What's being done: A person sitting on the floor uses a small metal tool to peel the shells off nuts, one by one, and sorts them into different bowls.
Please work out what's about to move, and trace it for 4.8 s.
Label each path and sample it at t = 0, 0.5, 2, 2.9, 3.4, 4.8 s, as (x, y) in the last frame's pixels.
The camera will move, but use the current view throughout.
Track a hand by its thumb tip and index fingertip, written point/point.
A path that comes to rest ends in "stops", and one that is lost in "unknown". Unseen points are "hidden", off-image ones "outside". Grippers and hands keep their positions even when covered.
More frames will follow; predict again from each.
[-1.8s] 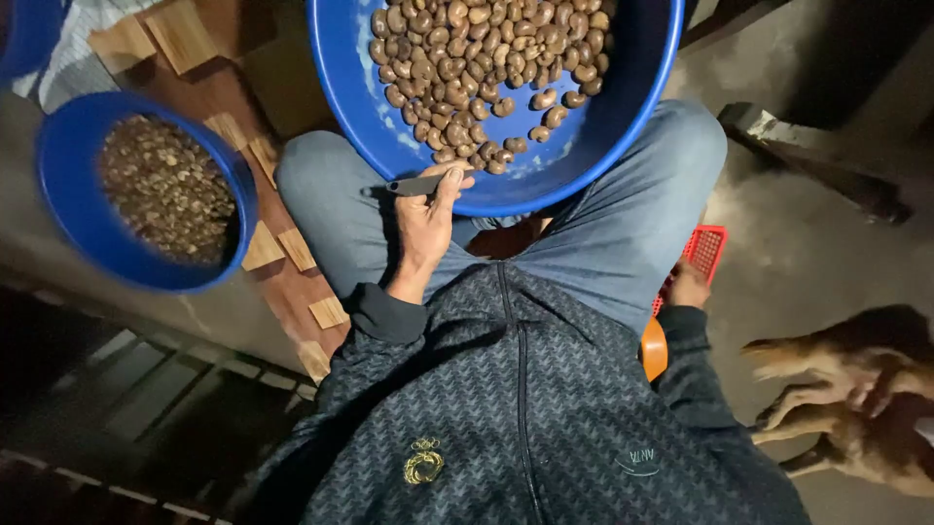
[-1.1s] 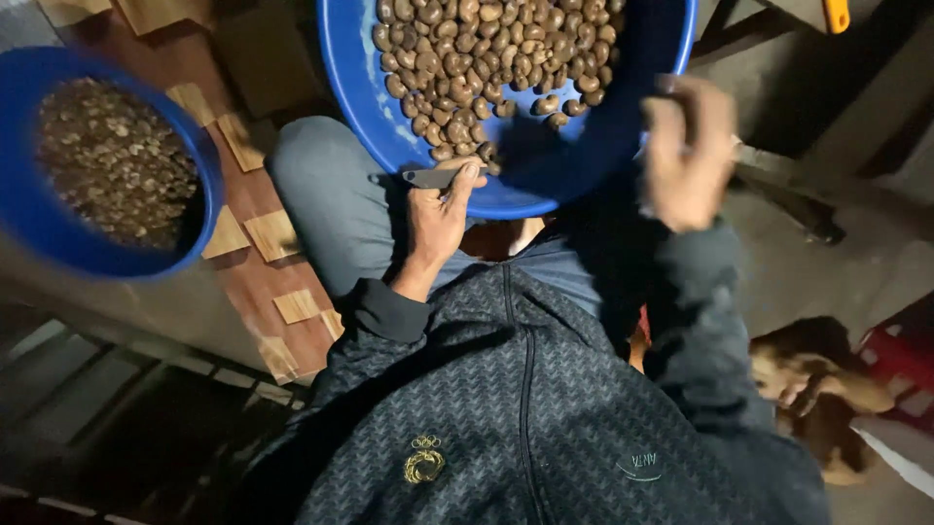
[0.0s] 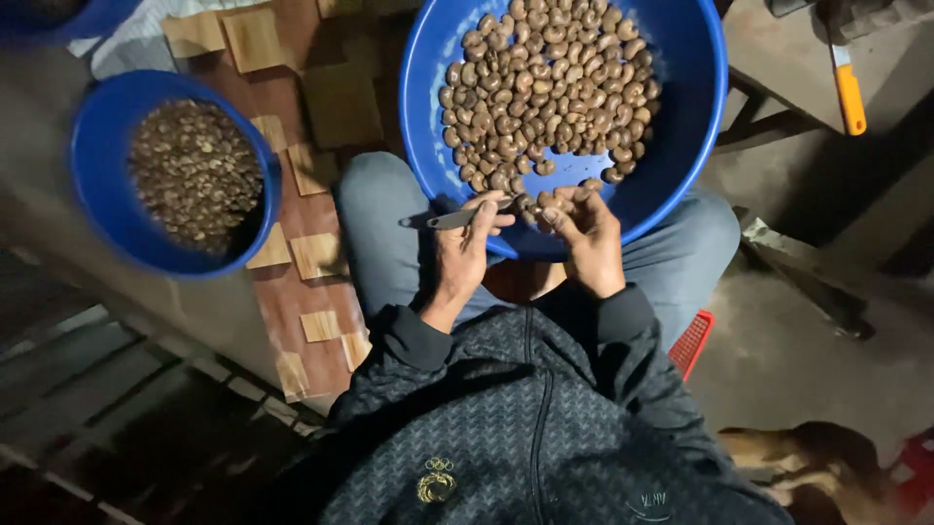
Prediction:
small metal peeling knife: (461, 217) (499, 238) (504, 237) (512, 243) (504, 236) (501, 232)
brown nut: (550, 213) (552, 222) (565, 226) (563, 232) (559, 230) (557, 222)
left hand: (489, 207)/(503, 196) (540, 228)/(555, 220) (547, 231)/(563, 223) (558, 240)/(571, 233) (552, 233)/(566, 229) (545, 224)/(560, 215)
right hand: (544, 214)/(558, 197) (542, 231)/(553, 206) (560, 236)/(563, 223) (557, 243)/(558, 225) (552, 240)/(556, 226) (572, 226)/(563, 209)

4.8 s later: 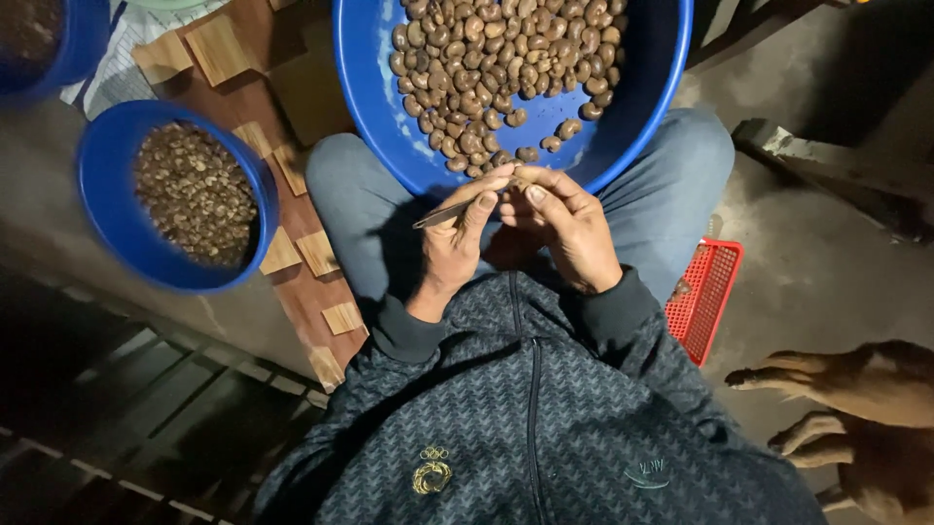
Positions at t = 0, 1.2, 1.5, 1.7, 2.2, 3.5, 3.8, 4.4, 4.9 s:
small metal peeling knife: (451, 211) (447, 215) (451, 214) (460, 216) (454, 211) (417, 186) (431, 186) (428, 183) (436, 191)
left hand: (495, 194)/(510, 181) (492, 195)/(506, 185) (498, 200)/(512, 192) (505, 207)/(520, 195) (497, 201)/(515, 192) (440, 174)/(463, 163) (456, 177)/(473, 170) (459, 182)/(470, 166) (467, 187)/(477, 175)
right hand: (532, 189)/(522, 172) (515, 206)/(521, 178) (514, 205)/(521, 192) (518, 205)/(527, 203) (520, 207)/(525, 198) (750, 176)/(767, 156) (704, 275)/(693, 289) (677, 84)/(688, 50) (537, 151)/(533, 134)

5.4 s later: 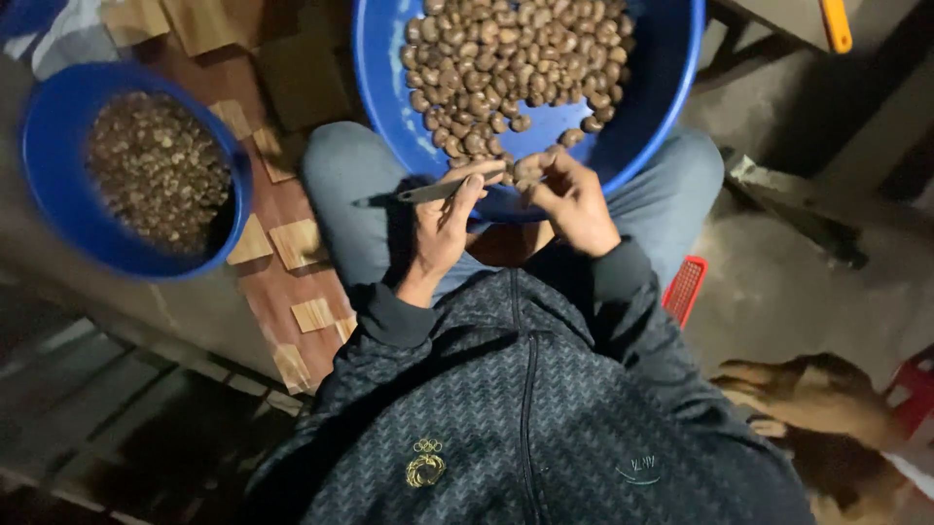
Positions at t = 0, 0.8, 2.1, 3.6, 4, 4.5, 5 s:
small metal peeling knife: (442, 188) (461, 207) (465, 214) (480, 217) (484, 221) (475, 214) (472, 212)
brown nut: (525, 174) (542, 193) stops
left hand: (480, 179)/(499, 169) (510, 195)/(526, 185) (513, 203)/(528, 189) (526, 205)/(544, 192) (532, 211)/(548, 199) (520, 202)/(533, 190) (521, 200)/(532, 189)
right hand: (525, 191)/(523, 169) (524, 209)/(530, 192) (539, 201)/(526, 186) (532, 207)/(534, 188) (534, 207)/(536, 186) (537, 207)/(535, 189) (552, 196)/(542, 185)

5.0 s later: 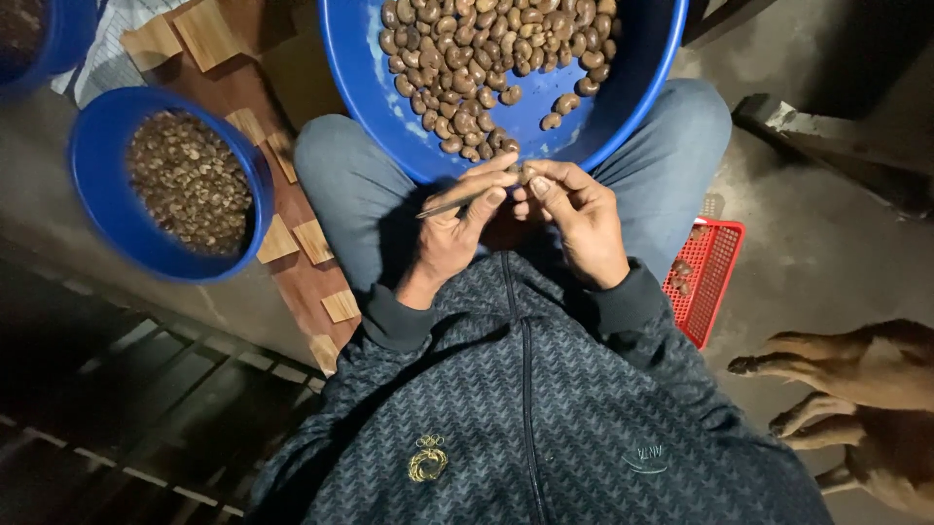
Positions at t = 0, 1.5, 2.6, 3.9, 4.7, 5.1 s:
right hand: (541, 180)/(531, 169) (523, 195)/(532, 183) stops

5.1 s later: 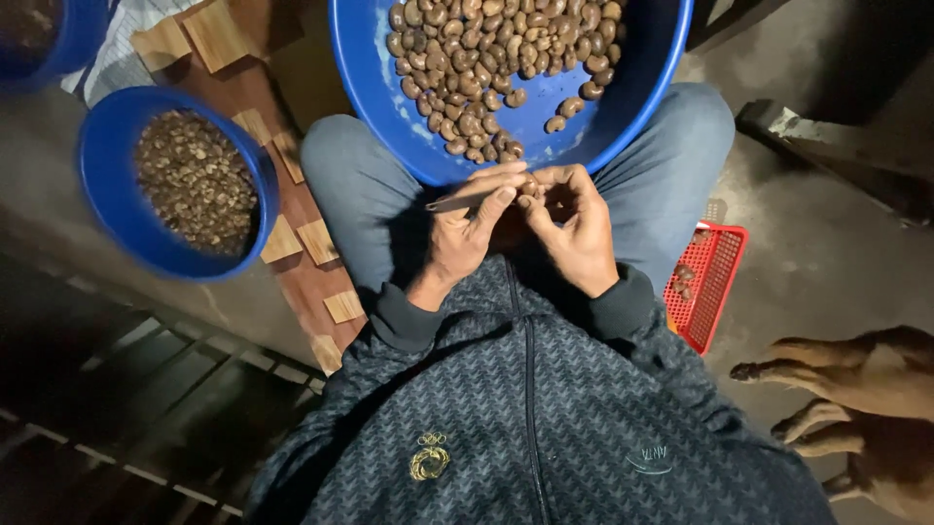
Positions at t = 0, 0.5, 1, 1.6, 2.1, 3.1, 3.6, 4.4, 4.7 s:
small metal peeling knife: (463, 200) (448, 188) (441, 185) (437, 179) (428, 176) (414, 210) (436, 233) (445, 223) (441, 218)
brown nut: (555, 124) (555, 124) (555, 124) (555, 124) (544, 141) (525, 174) (532, 187) stops
left hand: (512, 189)/(526, 179) (487, 180)/(498, 163) (471, 173)/(486, 166) (464, 170)/(476, 161) (454, 166)/(470, 161) (472, 192)/(492, 181) (499, 209)/(514, 194) (507, 204)/(520, 190) (500, 201)/(516, 187)
right hand: (525, 200)/(537, 182) (691, 156)/(711, 137) (685, 268)/(682, 282) (781, 166)/(797, 160) (554, 114)/(547, 106) (528, 186)/(527, 161) (530, 204)/(533, 165) stops

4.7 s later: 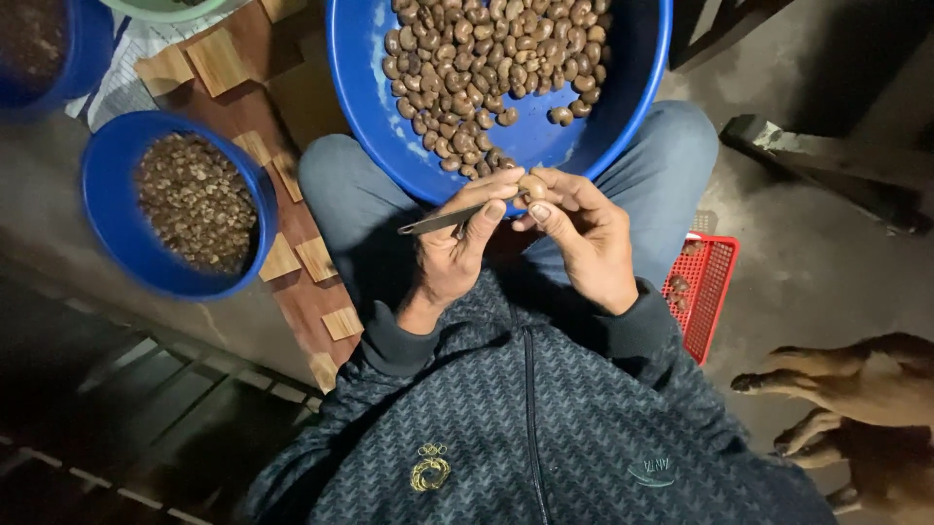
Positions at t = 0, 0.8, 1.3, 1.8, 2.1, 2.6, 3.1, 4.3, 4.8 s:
small metal peeling knife: (444, 220) (465, 219) (456, 208) (457, 207) (453, 207) (473, 218) (462, 210) (452, 210) (451, 210)
left hand: (501, 202)/(517, 189) (520, 206)/(533, 191) (512, 193)/(524, 178) (511, 192)/(523, 177) (508, 192)/(523, 177) (531, 206)/(541, 192) (512, 196)/(525, 183) stops

